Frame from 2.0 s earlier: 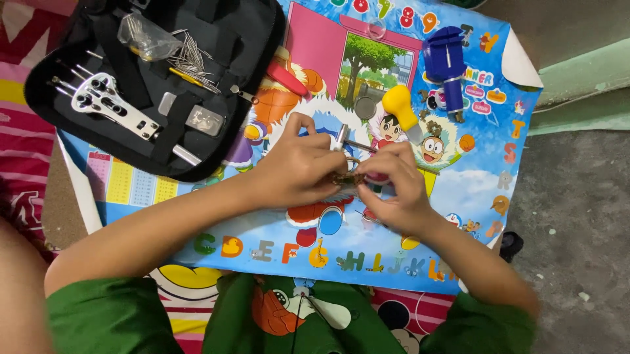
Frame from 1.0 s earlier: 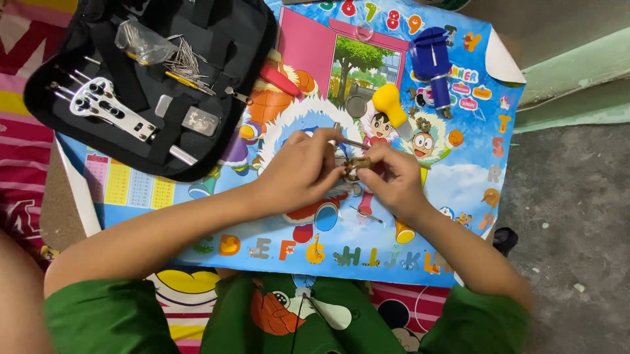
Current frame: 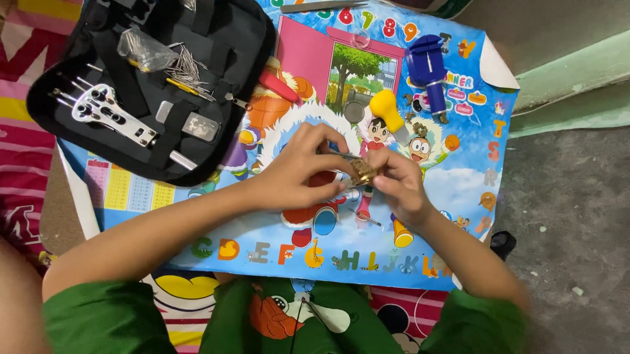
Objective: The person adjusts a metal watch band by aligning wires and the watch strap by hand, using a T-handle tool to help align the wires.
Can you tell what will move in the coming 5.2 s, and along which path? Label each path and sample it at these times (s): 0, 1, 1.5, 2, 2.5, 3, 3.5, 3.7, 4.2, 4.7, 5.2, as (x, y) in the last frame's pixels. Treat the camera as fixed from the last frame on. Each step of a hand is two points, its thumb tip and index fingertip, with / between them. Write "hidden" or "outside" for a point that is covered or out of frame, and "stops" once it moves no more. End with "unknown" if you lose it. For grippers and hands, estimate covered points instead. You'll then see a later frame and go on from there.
gold metal-band wristwatch: (361, 171) (357, 187) (341, 185) (338, 184) (349, 178) (351, 171) (350, 187) (350, 189) (349, 184) (351, 173) (345, 164)
left hand: (346, 186)/(354, 176) (349, 195)/(347, 181) (350, 197)/(344, 182) (350, 202)/(345, 185) (350, 190)/(356, 173) (347, 173)/(350, 170) (352, 191)/(346, 183) (350, 183)/(353, 188) (343, 175)/(356, 170) (340, 176)/(350, 171) (346, 166)/(350, 168)
right hand: (374, 181)/(370, 182) (371, 192)/(366, 193) (344, 198)/(351, 179) (344, 195)/(352, 179) (348, 184)/(357, 180) (345, 180)/(349, 174) (351, 184)/(345, 171) (354, 189)/(343, 174) (366, 174)/(352, 169) (349, 178)/(353, 178) (345, 170)/(348, 174)

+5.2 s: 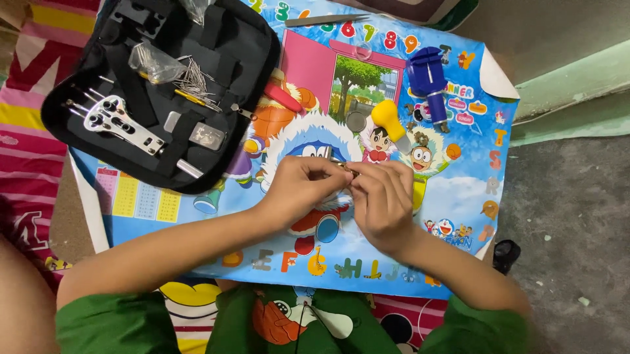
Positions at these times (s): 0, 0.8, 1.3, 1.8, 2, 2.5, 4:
gold metal-band wristwatch: (348, 172) (342, 169) (341, 165) (345, 166) (353, 164) (367, 154) (341, 184)
left hand: (349, 174)/(353, 176) (341, 173)/(346, 175) (336, 167)/(344, 169) (340, 166)/(346, 165) (350, 179)/(361, 163) (352, 179)/(368, 162) (350, 192)/(342, 193)
right hand: (348, 178)/(350, 183) (348, 173)/(342, 175) (346, 170)/(338, 169) (349, 164)/(345, 169) (361, 159)/(360, 165) (375, 161)/(379, 148) (348, 203)/(351, 185)

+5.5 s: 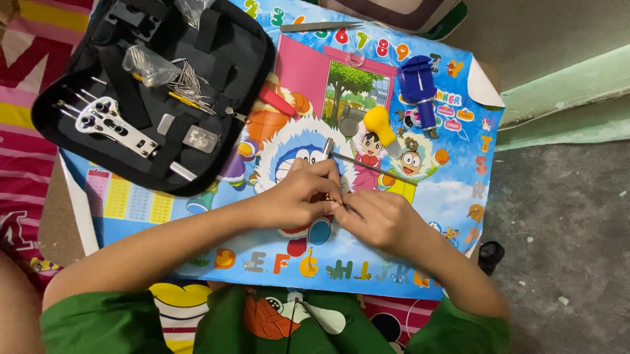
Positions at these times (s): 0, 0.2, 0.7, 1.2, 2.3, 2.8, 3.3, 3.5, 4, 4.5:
gold metal-band wristwatch: (332, 200) (335, 201) (338, 196) (341, 196) (343, 194) (348, 167) (349, 174) (349, 180) (356, 172) (359, 165)
left hand: (342, 205)/(341, 211) (340, 202)/(342, 207) (338, 193)/(345, 195) (338, 192)/(345, 196) (334, 190)/(338, 196) (322, 154)/(321, 167) (336, 177)/(340, 159) (336, 192)/(347, 169) (322, 163)/(345, 163) (319, 154)/(339, 157)
right hand: (338, 212)/(334, 210) (341, 212)/(342, 211) (347, 208)/(351, 195) (351, 206)/(351, 194) (357, 197)/(363, 182) (394, 168)/(395, 151) (396, 175)/(394, 158) (397, 177)/(395, 161) (399, 163)/(398, 147) (398, 157)/(398, 140)

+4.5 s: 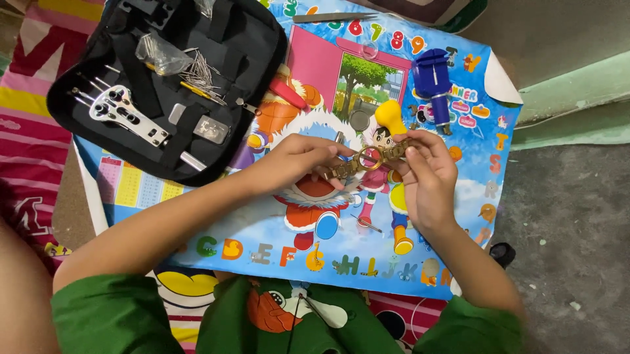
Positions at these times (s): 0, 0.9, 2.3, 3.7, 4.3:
gold metal-band wristwatch: (369, 158) (373, 157) (374, 155) (360, 156) (355, 158)
left hand: (329, 146)/(350, 149) (324, 185)/(360, 154) (342, 165)/(344, 156) (332, 138)/(329, 151) (320, 143)/(325, 126)
right hand: (410, 151)/(411, 134) (412, 150)/(411, 134) (415, 155)/(416, 139) (410, 149)/(407, 145) (359, 174)/(374, 158)

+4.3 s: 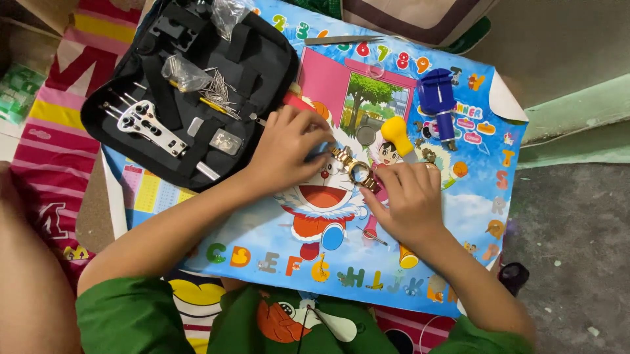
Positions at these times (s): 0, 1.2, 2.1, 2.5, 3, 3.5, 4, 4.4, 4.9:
gold metal-band wristwatch: (358, 172) (361, 167) (357, 194) (351, 182) (351, 180) (348, 178) (361, 171) (371, 159) (342, 173)
left hand: (325, 157)/(330, 141) (339, 151)/(337, 141) (357, 188)/(353, 185) (351, 183)/(341, 184) (348, 177)/(336, 178) (345, 174)/(337, 168) (345, 162)/(346, 157) (340, 154)/(345, 147) (337, 150)/(347, 153)
right hand: (363, 187)/(377, 173) (377, 183)/(387, 171) (346, 199)/(360, 186) (353, 189)/(356, 178) (353, 186)/(354, 172) (355, 186)/(357, 173) (387, 175)/(382, 164) (413, 171)/(405, 158) (393, 173)/(388, 168)

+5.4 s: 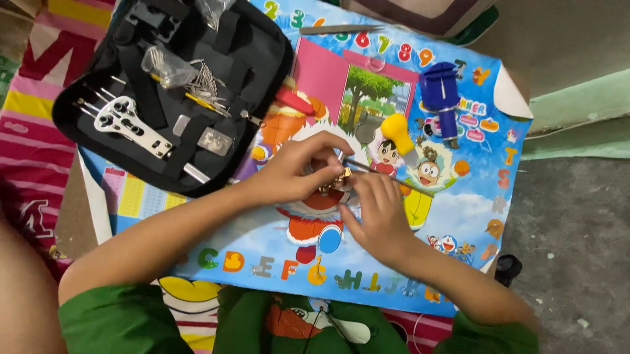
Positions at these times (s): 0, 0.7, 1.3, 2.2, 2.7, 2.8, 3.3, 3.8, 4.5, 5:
gold metal-band wristwatch: (336, 180) (346, 193) (349, 197) (345, 197) (352, 195) (349, 196) (345, 196) (347, 194) (342, 204) (345, 200)
left hand: (343, 166)/(355, 150) (343, 179)/(356, 168) (347, 191)/(362, 174) (348, 188)/(351, 175) (353, 194)/(350, 182) (354, 195)/(347, 183) (353, 192)/(347, 184) (356, 186)/(351, 181) (355, 201)/(352, 193) (347, 202)/(350, 193)
right hand: (339, 204)/(346, 180) (358, 197)/(356, 184) (344, 206)/(358, 182) (340, 201)/(346, 190) (341, 203)/(355, 180) (343, 202)/(352, 185) (342, 202)/(349, 188) (342, 200)/(354, 192) (343, 205)/(349, 197) (340, 207)/(344, 198)

